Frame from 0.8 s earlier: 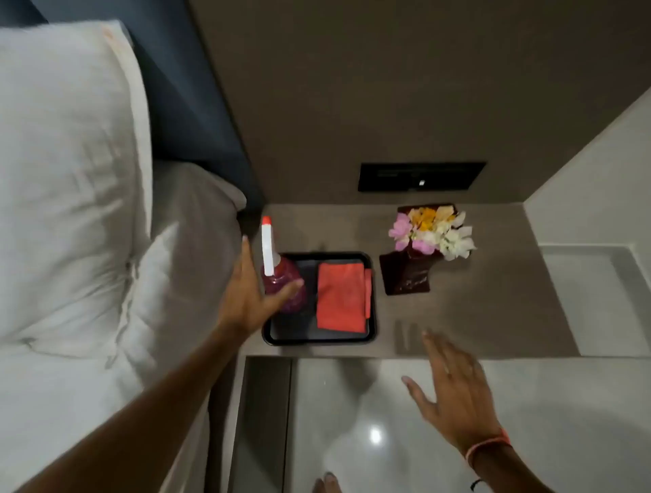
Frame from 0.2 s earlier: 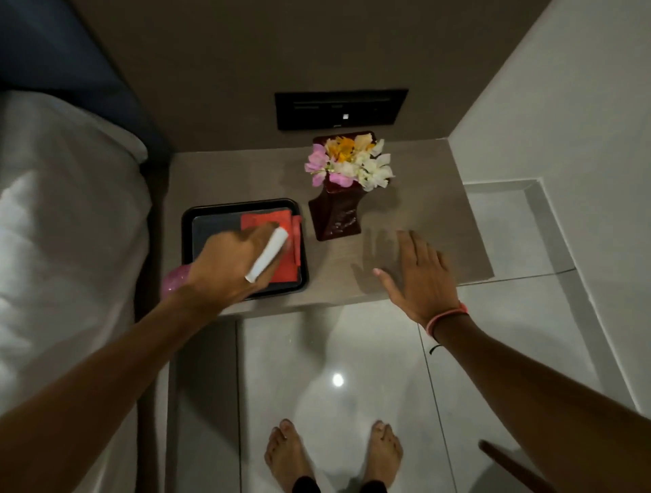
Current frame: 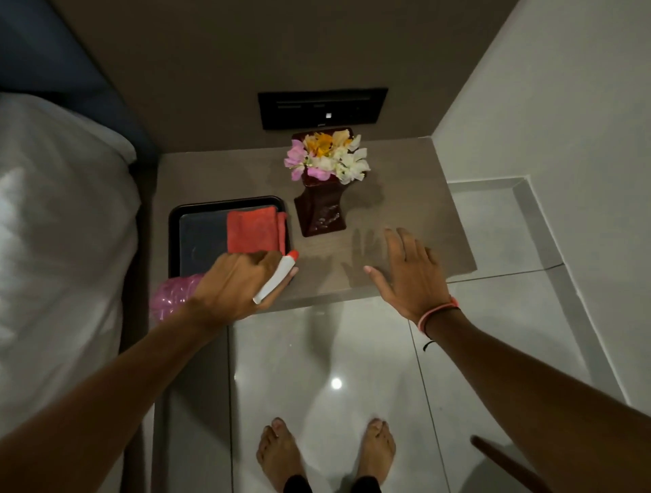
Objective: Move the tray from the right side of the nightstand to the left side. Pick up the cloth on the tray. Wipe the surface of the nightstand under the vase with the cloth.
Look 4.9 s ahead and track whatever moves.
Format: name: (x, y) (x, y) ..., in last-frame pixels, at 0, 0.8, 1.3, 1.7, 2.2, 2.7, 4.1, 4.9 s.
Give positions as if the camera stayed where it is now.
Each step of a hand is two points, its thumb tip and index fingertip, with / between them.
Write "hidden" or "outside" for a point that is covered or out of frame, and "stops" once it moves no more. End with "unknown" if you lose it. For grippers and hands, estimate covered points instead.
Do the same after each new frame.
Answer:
pink spray bottle with white trigger head: (201, 291) (188, 242) (153, 230) (151, 221) stops
folded red cloth: (255, 232) (255, 232) (255, 232) (251, 241) (252, 244) (277, 265) (330, 196) (326, 205)
left hand: (298, 277)/(277, 260) (192, 167)/(195, 188) (151, 172)/(159, 185) (178, 248)/(126, 209) (180, 299)/(133, 247) (232, 324)/(210, 283) (345, 133)/(348, 101) (343, 131)/(345, 100)
right hand: (369, 267)/(391, 233) (331, 296)/(349, 266) (249, 274)/(260, 247) (248, 238)/(283, 220) (240, 249)/(278, 230) (269, 276)/(283, 255) (327, 207)/(325, 187) (319, 225)/(310, 195)

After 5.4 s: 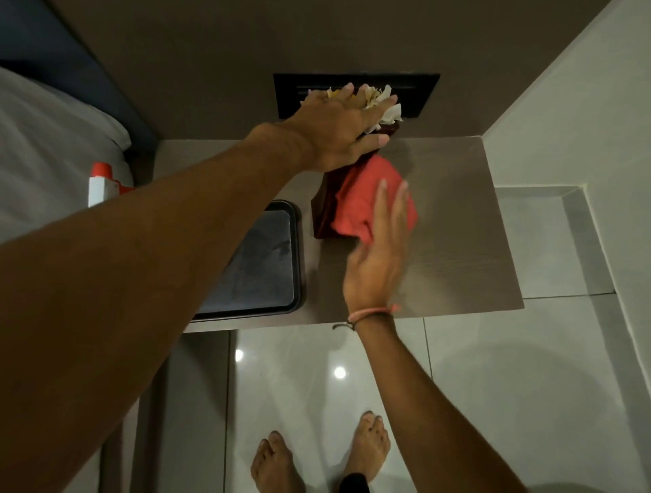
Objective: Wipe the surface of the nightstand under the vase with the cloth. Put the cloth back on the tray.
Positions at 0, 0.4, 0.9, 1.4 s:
folded red cloth: (371, 200) (361, 259) (373, 302) (290, 282)
left hand: (380, 138)/(388, 92) (379, 141)/(388, 96) (384, 198)/(396, 149) (258, 273)/(256, 274)
right hand: (369, 233)/(385, 187) (343, 286)/(334, 244) (382, 292)/(386, 275) (307, 262)/(299, 257)

